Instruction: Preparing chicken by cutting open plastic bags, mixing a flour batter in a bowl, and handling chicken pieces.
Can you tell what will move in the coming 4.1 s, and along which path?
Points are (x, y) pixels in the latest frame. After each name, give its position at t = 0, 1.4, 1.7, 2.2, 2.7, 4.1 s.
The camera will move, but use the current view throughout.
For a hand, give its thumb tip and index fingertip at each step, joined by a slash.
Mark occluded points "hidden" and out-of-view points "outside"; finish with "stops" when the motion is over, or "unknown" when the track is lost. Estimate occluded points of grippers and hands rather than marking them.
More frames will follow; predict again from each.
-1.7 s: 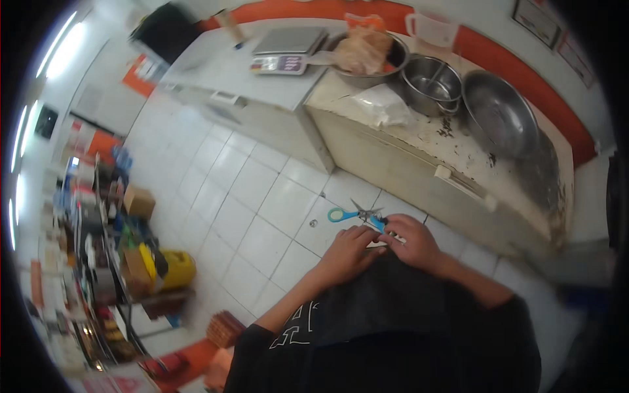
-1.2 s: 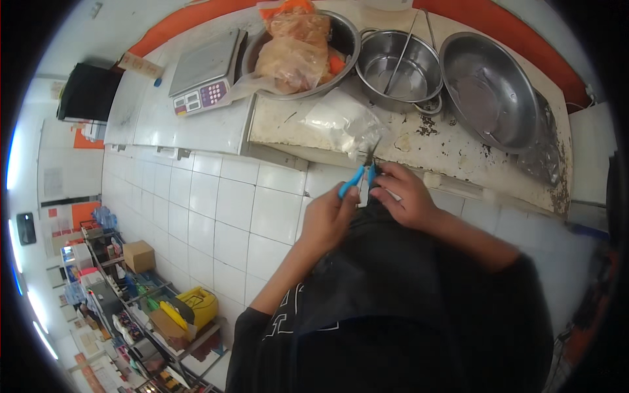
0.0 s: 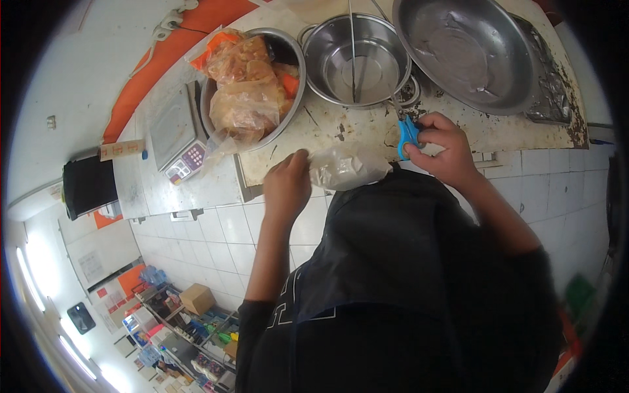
blue-handled scissors: (405, 126) (386, 137) (370, 129) (368, 139) (372, 138) (363, 121)
clear plastic bag of flour: (346, 167) (320, 150) (324, 157) (343, 160) (352, 157) (345, 155)
left hand: (305, 166)/(308, 154) (293, 134)/(292, 138) (312, 139)/(314, 132) (328, 146)/(331, 140) (340, 142)/(343, 138) (331, 137)/(329, 134)
right hand: (410, 148)/(421, 144) (409, 157)/(411, 126) (398, 139)/(395, 112) (400, 144)/(402, 123) (407, 139)/(409, 122) (396, 117)/(387, 99)

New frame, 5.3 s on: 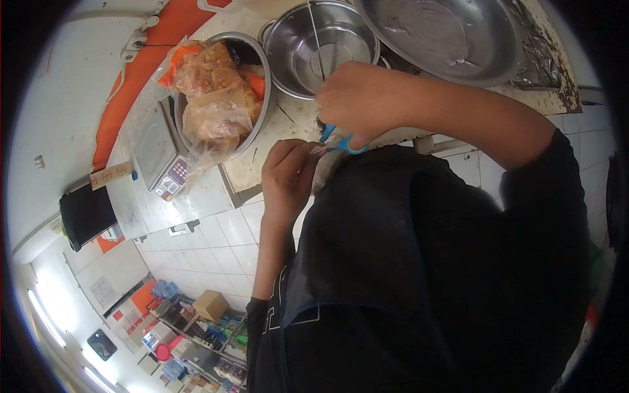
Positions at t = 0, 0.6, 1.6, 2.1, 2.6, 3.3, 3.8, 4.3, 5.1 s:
blue-handled scissors: (334, 142) (330, 146) (410, 107) hidden hidden (414, 109) stops
clear plastic bag of flour: (327, 167) (321, 164) (317, 155) (305, 176) (306, 171) (236, 92) (270, 60) (263, 50) (266, 44)
left hand: (317, 152)/(314, 146) (298, 154)/(295, 149) (293, 152)/(289, 144) (275, 176)/(264, 169) (304, 196)/(303, 192) (237, 133)/(224, 105) (283, 82)/(231, 68) (279, 72)/(217, 62) (278, 66)/(213, 46)
right hand: (359, 131)/(358, 115) (367, 136)/(365, 124) (413, 129)/(407, 116) (319, 170)/(301, 150) (316, 147)/(300, 153) (249, 32)/(257, 12) (338, 22)/(345, 15) (328, 4)/outside (344, 9)/(334, 1)

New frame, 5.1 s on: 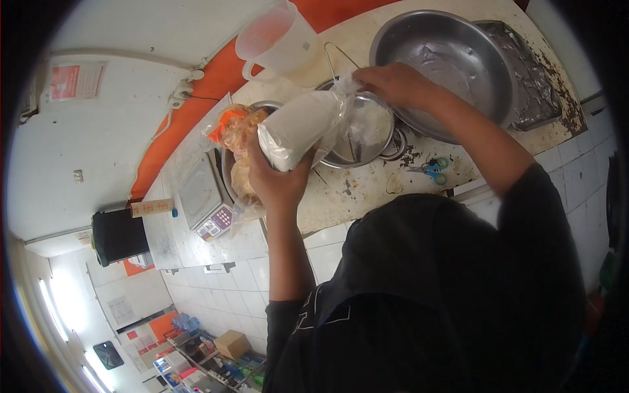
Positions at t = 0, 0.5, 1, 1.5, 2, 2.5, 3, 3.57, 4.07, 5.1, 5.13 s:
clear plastic bag of flour: (305, 124) (314, 124) (302, 121) (317, 123) (293, 124) (287, 138) (287, 146) (303, 139) (281, 141) (267, 127) (269, 128)
left hand: (315, 145)/(265, 124) (335, 145)/(272, 121) (314, 141)/(262, 120) (323, 139)/(277, 119) (290, 142)/(250, 131) (278, 153)/(241, 148) (281, 165)/(239, 158) (294, 157)/(261, 153) (262, 180)/(271, 158) (289, 154)/(309, 129) (289, 154)/(308, 129)
right hand: (364, 88)/(357, 79) (373, 94)/(368, 90) (370, 97)/(368, 94) (369, 100)/(370, 98) (361, 98)/(361, 94) (353, 99)/(353, 94) (354, 97)/(352, 92) (357, 97)/(356, 92) (275, 87)/(262, 77) (223, 81)/(214, 68) (227, 84)/(216, 69)

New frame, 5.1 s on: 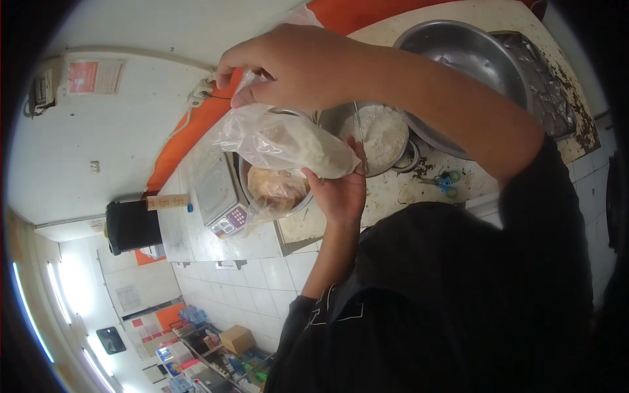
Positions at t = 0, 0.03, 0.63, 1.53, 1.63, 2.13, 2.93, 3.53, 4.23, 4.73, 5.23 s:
clear plastic bag of flour: (285, 140) (287, 141) (307, 127) (362, 20) (372, 30) stops
metal tongs: (358, 120) (358, 120) (358, 120) (358, 120) (358, 120) (358, 120) (347, 91) (300, 71) (421, 143) (412, 150) (468, 126)
translucent plastic measuring jug: (300, 20) (300, 20) (300, 20) (300, 20) (300, 20) (300, 20) (300, 20) (300, 20) (298, 49) (294, 56) (291, 55)
left hand: (306, 165)/(326, 141) (306, 165)/(325, 141) (316, 159)/(345, 136) (311, 229)/(288, 219) (311, 232)/(288, 222) (302, 226)/(284, 217) (286, 171)/(270, 159) (241, 132)/(230, 117) (277, 59)/(286, 67) (276, 69)/(290, 76) (282, 71)/(291, 82)
right hand: (243, 100)/(235, 85) (248, 103)/(237, 85) (328, 102)/(323, 97) (382, 15)/(387, 14) (393, 28)/(401, 28) (374, 48)/(361, 35) (353, 44)/(340, 48) (354, 18)/(335, 22) (481, 194)/(484, 157) (437, 206)/(458, 186) (483, 165)/(504, 165)

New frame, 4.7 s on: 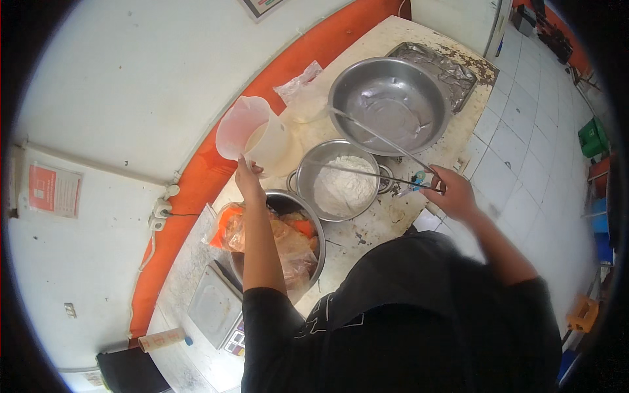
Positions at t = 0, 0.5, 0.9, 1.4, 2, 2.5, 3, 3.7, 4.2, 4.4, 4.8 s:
metal tongs: (383, 167) (407, 132) (359, 138) stops
translucent plastic measuring jug: (255, 136) (252, 136) (251, 139) (260, 136) (240, 135) (290, 130) (431, 142) (426, 186) stops
left hand: (237, 157)/(251, 161) (243, 158)/(254, 166) (243, 160)/(256, 160) (276, 217)/(256, 203) (287, 333)/(280, 332) (276, 321)/(272, 321) (277, 298)/(274, 298) (290, 304)/(288, 303) stops
right hand: (426, 193)/(430, 169) (434, 148)/(447, 138) (402, 153)/(405, 134) (271, 148)/(279, 160) (269, 107)/(286, 121) (325, 31)/(330, 44) (492, 109)/(490, 125) (467, 158)/(479, 177) (457, 150)/(472, 170) (455, 146)/(470, 167) (451, 142)/(465, 162)

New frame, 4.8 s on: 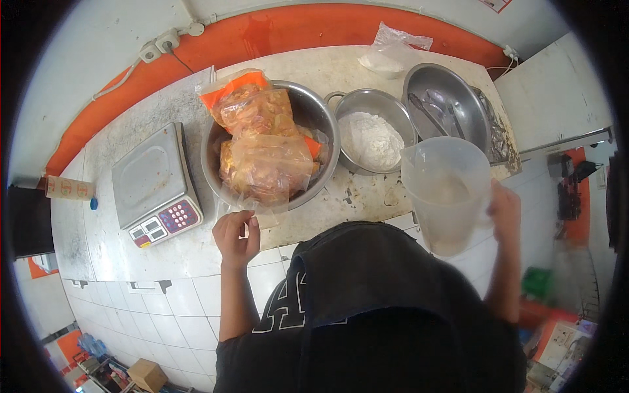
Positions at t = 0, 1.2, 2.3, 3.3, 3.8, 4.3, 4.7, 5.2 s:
metal tongs: (433, 117) (433, 117) (433, 117) (433, 117) (433, 117) (445, 125) (434, 125) (411, 123)
translucent plastic measuring jug: (446, 193) (457, 182) (467, 166) (377, 26) (342, 43) stops
left hand: (252, 217)/(251, 214) (251, 212)/(250, 211) (250, 207)/(248, 207) (225, 240)/(226, 242) (209, 259)/(203, 259) (236, 200)/(230, 200) (255, 194)/(253, 189) (268, 223)/(268, 221)
right hand: (495, 180)/(492, 202) (505, 161)/(504, 187) (521, 162)/(516, 179) outside (382, 42)/(378, 50) (436, 147)/(453, 125) (446, 146)/(442, 130) (412, 130)/(411, 130)

